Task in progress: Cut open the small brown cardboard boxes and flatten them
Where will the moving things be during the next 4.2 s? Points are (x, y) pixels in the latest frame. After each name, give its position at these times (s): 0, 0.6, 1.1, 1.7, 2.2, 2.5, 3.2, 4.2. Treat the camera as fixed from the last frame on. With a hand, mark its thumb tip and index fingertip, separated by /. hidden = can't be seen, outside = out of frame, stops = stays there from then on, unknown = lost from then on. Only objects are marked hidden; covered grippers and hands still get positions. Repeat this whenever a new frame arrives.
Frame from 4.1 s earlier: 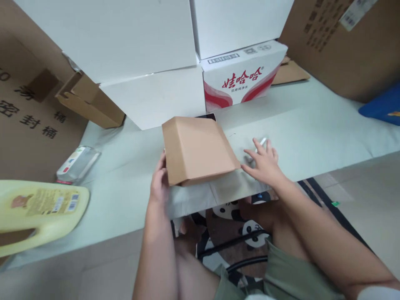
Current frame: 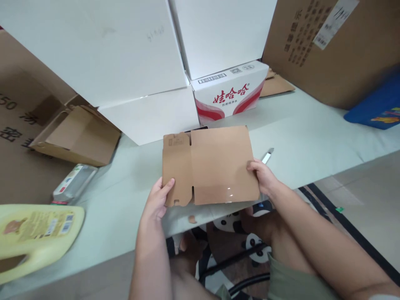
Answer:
white utility knife: (266, 159) (266, 159) (266, 159) (261, 165) (235, 189) (225, 195) (224, 201) (216, 201)
small brown cardboard box: (210, 167) (274, 151) (333, 58) (275, 83) stops
small cardboard scrap: (192, 219) (192, 219) (192, 219) (192, 219) (192, 219) (192, 211) (193, 188) (201, 188)
left hand: (176, 179)/(174, 177) (175, 170)/(176, 170) (178, 169)/(178, 170) (172, 169)/(173, 172) (191, 210)/(189, 202) (196, 224)/(199, 222) (197, 191)/(195, 189) (204, 191)/(201, 190)
right hand: (244, 170)/(241, 164) (315, 174)/(315, 180) (311, 96)/(318, 98) (260, 167)/(261, 167) (240, 190)/(241, 186) (230, 195)/(231, 192) (234, 194)/(224, 188) (229, 194)/(221, 189)

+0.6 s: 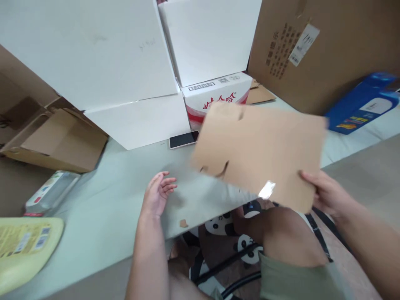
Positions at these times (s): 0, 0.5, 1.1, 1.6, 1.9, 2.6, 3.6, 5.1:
white utility knife: (251, 162) (251, 162) (247, 167) (223, 189) (215, 196) (213, 201) (205, 201) (39, 171)
small brown cardboard box: (259, 154) (304, 74) (259, 92) stops
small brown cardboard box: (59, 142) (59, 142) (59, 142) (59, 142) (59, 142) (59, 142) (59, 142) (39, 161)
small cardboard scrap: (184, 223) (184, 223) (184, 223) (184, 223) (184, 214) (184, 191) (192, 191) (145, 208)
left hand: (166, 174)/(167, 174) (169, 173)/(169, 174) (163, 173)/(164, 176) (182, 213)/(181, 206) (187, 228)/(190, 225) (188, 194)/(186, 192) (194, 193)/(192, 193) (81, 218)/(91, 219)
right hand: (292, 174)/(293, 179) (288, 105)/(293, 108) (248, 169)/(248, 169) (230, 192)/(230, 188) (220, 197)/(221, 194) (224, 196)/(214, 190) (219, 196)/(212, 191) (26, 173)/(42, 176)

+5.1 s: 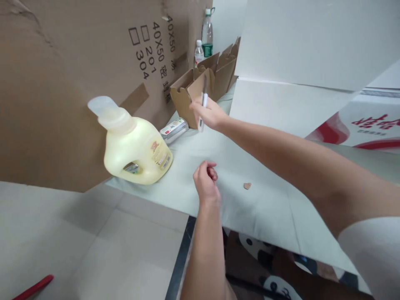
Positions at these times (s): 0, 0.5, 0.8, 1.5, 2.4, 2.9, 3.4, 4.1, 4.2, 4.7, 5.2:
white utility knife: (203, 107) (196, 93) (239, 115) outside outside outside outside outside outside outside outside
small brown cardboard box: (189, 98) (196, 99) (222, 119) (348, 217) (352, 204) (348, 202) (344, 204) (330, 173) (335, 179) (363, 200) (331, 201)
left hand: (207, 161)/(213, 167) (200, 167)/(202, 173) (195, 168)/(198, 171) (332, 180)/(324, 168) (338, 191)/(324, 152) (360, 198)/(338, 193) (351, 242)/(355, 192) (308, 177)/(304, 181) (307, 180)/(306, 184) (332, 190)/(313, 174) (340, 192)/(347, 180)
right hand: (189, 104)/(192, 111) (186, 97)/(192, 100) unknown

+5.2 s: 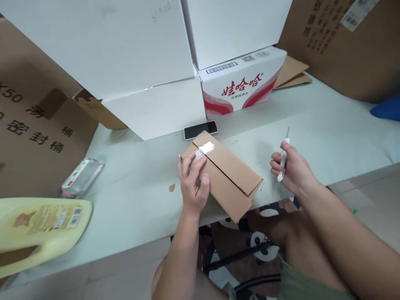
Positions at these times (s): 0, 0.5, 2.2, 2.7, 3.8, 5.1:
white utility knife: (283, 158) (317, 138) (282, 147) stops
small brown cardboard box: (221, 175) (231, 171) (199, 172) (210, 159) (211, 178) (213, 175)
left hand: (205, 173)/(208, 160) (211, 173)/(211, 158) (174, 173)/(176, 165) (178, 173)/(176, 163) unknown
right hand: (282, 141)/(284, 148) (283, 139)/(268, 132) (242, 187)/(235, 169) (237, 184)/(236, 161) (270, 157)/(264, 159) (270, 155)/(266, 155)

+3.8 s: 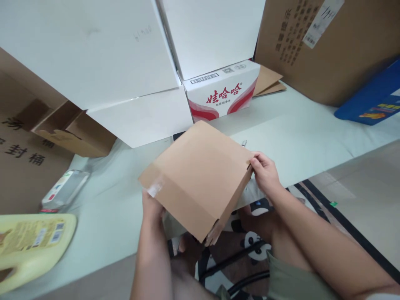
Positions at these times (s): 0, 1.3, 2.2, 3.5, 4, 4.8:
white utility knife: (244, 144) (244, 144) (244, 144) (244, 144) (242, 160) (85, 248)
small brown cardboard box: (199, 181) (201, 178) (198, 173) (306, 60) (267, 79) (267, 79)
right hand: (248, 158)/(245, 160) (248, 156)/(246, 156) (237, 165)/(240, 159) (312, 99)/(320, 94) (238, 169)/(226, 162) (177, 185)/(174, 180)

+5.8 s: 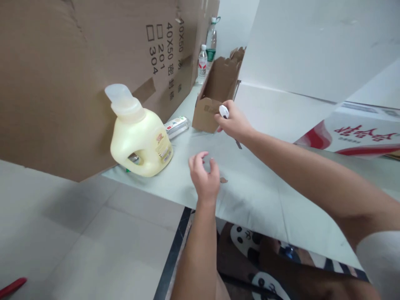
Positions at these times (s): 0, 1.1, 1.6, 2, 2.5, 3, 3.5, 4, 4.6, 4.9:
white utility knife: (227, 121) hidden hidden outside outside hidden hidden hidden hidden hidden
small brown cardboard box: (216, 96) (350, 192) (346, 192) (341, 195) (332, 185) (284, 155) (347, 183) (374, 200) (371, 197) (369, 196)
left hand: (210, 160)/(208, 155) (315, 164)/(298, 155) (321, 182)/(298, 153) (324, 174)/(301, 169) (323, 196)/(325, 180) (285, 163)/(269, 147) (295, 177)/(301, 182) (343, 201)/(334, 183) (376, 231)/(382, 214) (372, 231)/(378, 214)
right hand: (217, 117)/(218, 109) outside outside/(380, 217) (395, 209)/outside (378, 200)/(366, 188) outside/(395, 209) outside outside/(397, 201) outside outside

